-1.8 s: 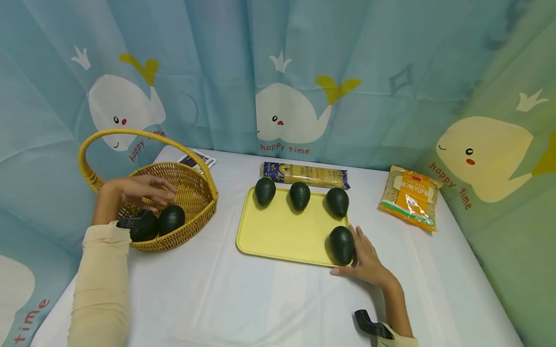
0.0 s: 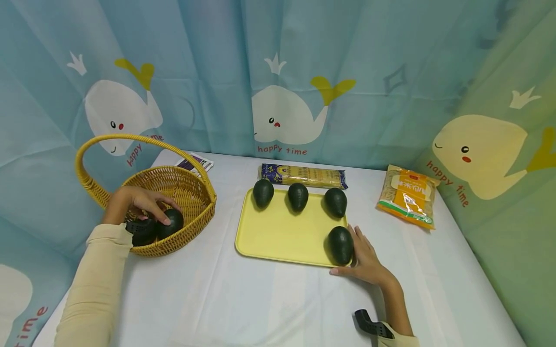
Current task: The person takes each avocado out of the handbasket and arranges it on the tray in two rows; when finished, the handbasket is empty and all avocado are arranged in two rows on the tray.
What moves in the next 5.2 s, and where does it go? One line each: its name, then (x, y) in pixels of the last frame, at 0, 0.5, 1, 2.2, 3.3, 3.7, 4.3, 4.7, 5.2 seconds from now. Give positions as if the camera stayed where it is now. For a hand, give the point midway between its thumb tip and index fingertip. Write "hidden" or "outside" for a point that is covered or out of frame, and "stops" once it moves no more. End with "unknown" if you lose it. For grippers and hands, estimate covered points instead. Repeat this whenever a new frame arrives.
dark green avocado: (169, 224) (169, 223) (171, 219) (173, 197) (180, 202) (195, 209) (233, 229) (255, 233) (275, 235)
left hand: (186, 217) (185, 218) (185, 210) (188, 189) (194, 193) (210, 200) (250, 220) (270, 223) (288, 225)

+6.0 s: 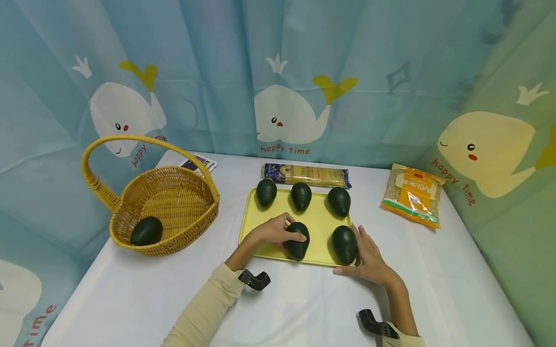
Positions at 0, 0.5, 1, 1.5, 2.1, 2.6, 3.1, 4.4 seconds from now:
left hand: (310, 232) (312, 232) (311, 230) (310, 230) (307, 227) (291, 220) (256, 211) (183, 189)

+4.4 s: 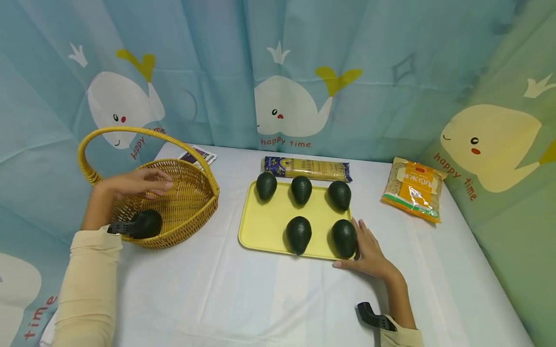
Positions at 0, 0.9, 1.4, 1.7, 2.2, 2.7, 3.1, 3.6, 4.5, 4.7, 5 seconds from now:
dark green avocado: (146, 225) (146, 225) (146, 225) (146, 224) (148, 224) (150, 222) (157, 209) (172, 199) (215, 219) (225, 224) (240, 226)
left hand: (182, 183) (173, 204) (171, 213) (170, 216) (170, 218) (171, 214) (178, 201) (190, 191) (234, 212) (246, 217) (259, 218)

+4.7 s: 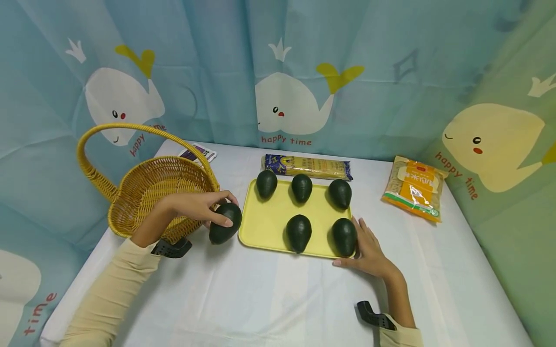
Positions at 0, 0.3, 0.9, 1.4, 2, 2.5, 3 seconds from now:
dark green avocado: (225, 223) (240, 224) (254, 226) (256, 227) (270, 230) (260, 228) (257, 228)
left hand: (246, 215) (259, 217) (271, 218) (274, 221) (287, 221) (278, 222) (276, 219)

